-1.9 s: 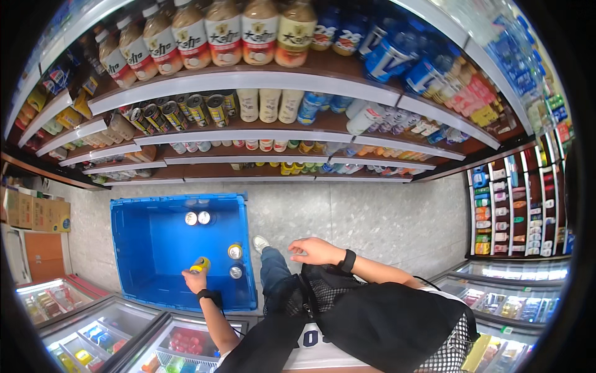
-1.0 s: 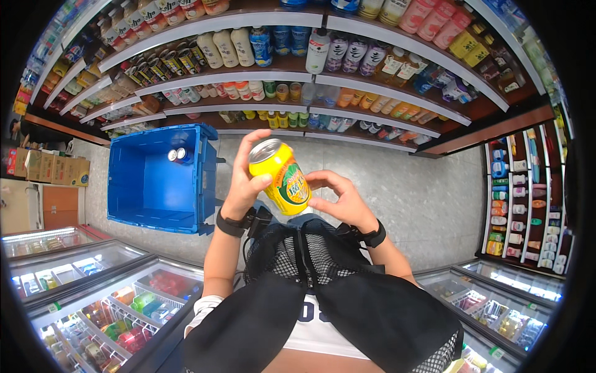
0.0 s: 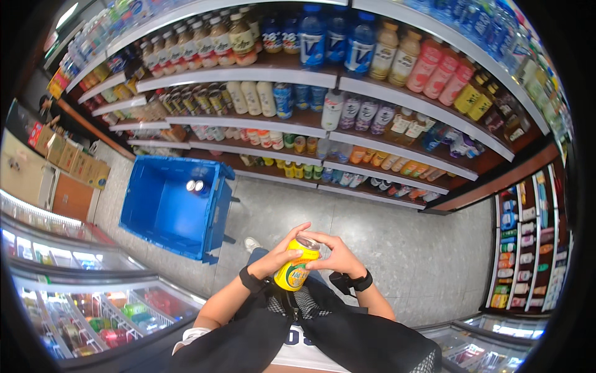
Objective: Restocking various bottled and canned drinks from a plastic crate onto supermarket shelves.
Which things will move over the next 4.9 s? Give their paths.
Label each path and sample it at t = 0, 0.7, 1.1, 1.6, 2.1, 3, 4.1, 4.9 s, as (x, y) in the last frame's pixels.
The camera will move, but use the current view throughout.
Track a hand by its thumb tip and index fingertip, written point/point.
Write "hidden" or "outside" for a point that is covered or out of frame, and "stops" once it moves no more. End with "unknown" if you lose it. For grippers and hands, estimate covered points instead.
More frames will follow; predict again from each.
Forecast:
yellow drink can: (296, 264) (237, 269) (188, 270) (162, 267) (142, 257) (107, 210) (85, 117) (102, 61)
left hand: (300, 250)/(308, 222) (239, 245)/(250, 245) (185, 246)/(197, 249) (155, 247)/(165, 248) (134, 240)/(144, 241) (110, 196)/(118, 200) (88, 131)/(92, 126) (101, 68)/(102, 59)
right hand: (306, 266)/(301, 231) (242, 265)/(247, 238) (190, 263)/(195, 241) (158, 261)/(160, 244) (138, 250)/(140, 238) (103, 206)/(110, 196) (89, 118)/(97, 103) (106, 59)/(112, 46)

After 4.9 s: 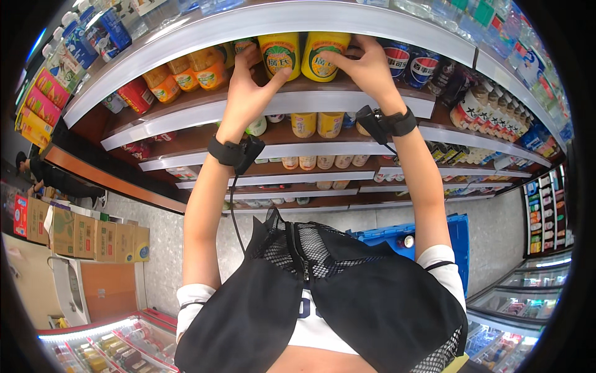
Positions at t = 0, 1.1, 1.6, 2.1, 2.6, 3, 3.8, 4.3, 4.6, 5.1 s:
yellow drink can: (431, 260) (431, 260) (431, 260) (431, 260) (423, 258) (423, 267) (342, 182) (262, 63) (268, 61) (263, 61)
left hand: (288, 69)/(254, 45) (287, 157)/(285, 142) (316, 246)/(317, 246) (331, 261)/(335, 247) (323, 256)/(325, 238) (334, 260)/(336, 244) (310, 184)/(306, 164) (246, 123)/(240, 111) (261, 100)/(252, 83) (280, 97)/(264, 74)
right hand: (324, 52)/(334, 27) (353, 219)/(360, 210) (330, 262)/(335, 258) (389, 267)/(390, 268) (415, 256)/(425, 265) (420, 265)/(427, 271) (355, 193)/(372, 159) (265, 77)/(271, 40) (266, 61)/(283, 33) (279, 55)/(290, 37)

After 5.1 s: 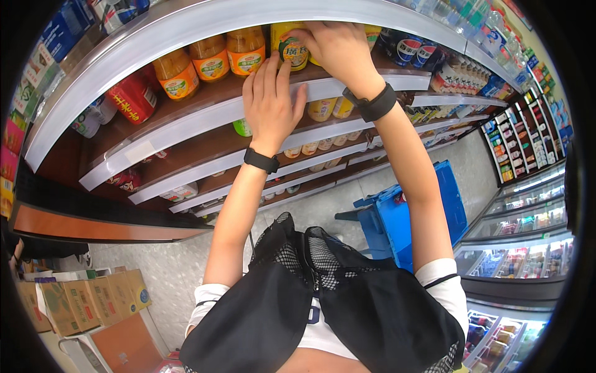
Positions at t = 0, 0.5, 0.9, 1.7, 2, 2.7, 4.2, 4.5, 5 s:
yellow drink can: (372, 35) (359, 46) (351, 47) (368, 44) stops
red can with cartoon face: (400, 194) (400, 194) (400, 194) (400, 194) (400, 194) (400, 194) (386, 231) (408, 231) (424, 272)
left hand: (302, 82)/(287, 59) (297, 84)/(283, 58) (288, 87)/(276, 63) (370, 222)/(369, 207) (376, 264)/(373, 253) (375, 261)/(370, 251) (370, 255)/(365, 259) (373, 246)/(365, 244) (420, 269)/(416, 258)
right hand: (299, 39)/(311, 20) (355, 54)/(384, 34) (341, 55)/(368, 40) (407, 240)/(408, 236) (405, 250)/(405, 246) (396, 227)/(397, 221) (382, 232)/(386, 225) (407, 232)/(408, 221) (422, 266)/(421, 251)

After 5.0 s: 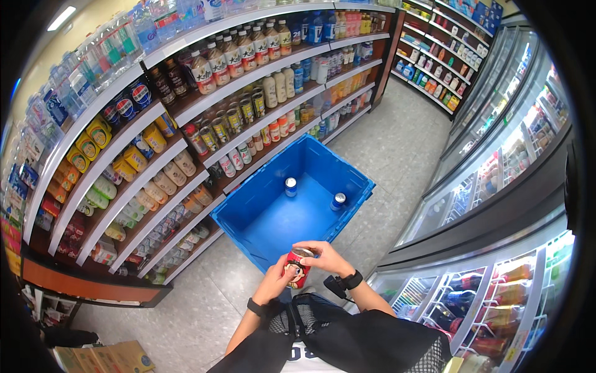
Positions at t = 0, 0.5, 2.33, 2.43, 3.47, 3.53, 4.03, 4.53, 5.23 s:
red can with cartoon face: (298, 268) (313, 260) (96, 262) (86, 256) (75, 253) (71, 248) stops
left hand: (295, 265)/(294, 253) (322, 272)/(309, 251) (118, 275)/(103, 275) (107, 273)/(95, 274) (88, 254)/(75, 260) (87, 254)/(74, 260) (51, 308)/(54, 308) unknown
right hand: (301, 260)/(294, 244) (318, 249)/(316, 238) (99, 258)/(96, 245) (89, 253)/(87, 240) (84, 253)/(80, 239) (84, 252)/(79, 239) (142, 286)/(141, 279) (201, 310)/(203, 303) (270, 303)/(274, 295)

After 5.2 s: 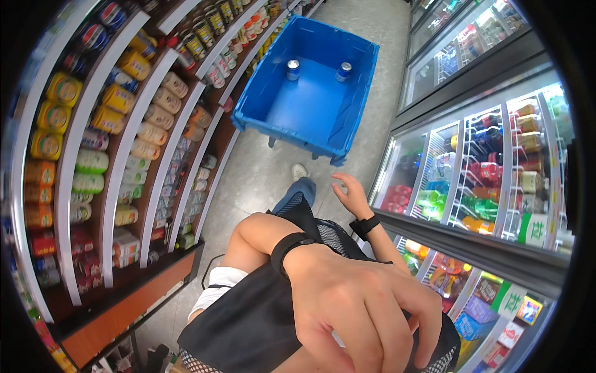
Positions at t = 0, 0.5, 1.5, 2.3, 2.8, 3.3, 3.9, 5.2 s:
blue and white can: (344, 72) (344, 72) (346, 86) (340, 81) (333, 118) (344, 130) (335, 120) (283, 218)
blue and white can: (292, 69) (292, 69) (292, 69) (292, 69) (292, 69) (301, 68) (326, 67) (277, 213)
left hand: outside/(358, 368) (444, 73)/(448, 108) (445, 8)/(444, 9) (354, 81)/(326, 73) (347, 116)/(321, 125) (357, 127)/(331, 136) (351, 122)/(320, 122) (304, 215)/(267, 220)
right hand: (333, 184)/(334, 174) (352, 111)/(350, 105) (348, 91)/(344, 79) (333, 70)/(341, 75) (296, 79)/(297, 68) (298, 81)/(299, 70) (321, 82)/(306, 76) (262, 158)/(250, 167)

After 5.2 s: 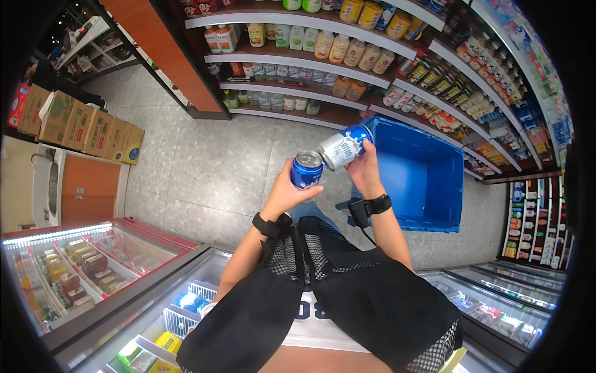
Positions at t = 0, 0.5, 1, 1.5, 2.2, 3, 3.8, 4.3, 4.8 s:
blue and white can: (306, 171) (294, 120) (304, 91) outside outside outside outside outside outside
blue and white can: (346, 146) (357, 63) (350, 28) (312, 9) outside outside outside outside outside
left hand: (319, 187)/(301, 157) (292, 109)/(290, 109) (311, 88)/(299, 78) (253, 4)/outside outside outside outside outside outside
right hand: (364, 136)/(347, 131) (360, 88)/(342, 91) (345, 77)/(334, 76) (334, 64)/(330, 63) (274, 32)/(289, 26) outside outside outside outside

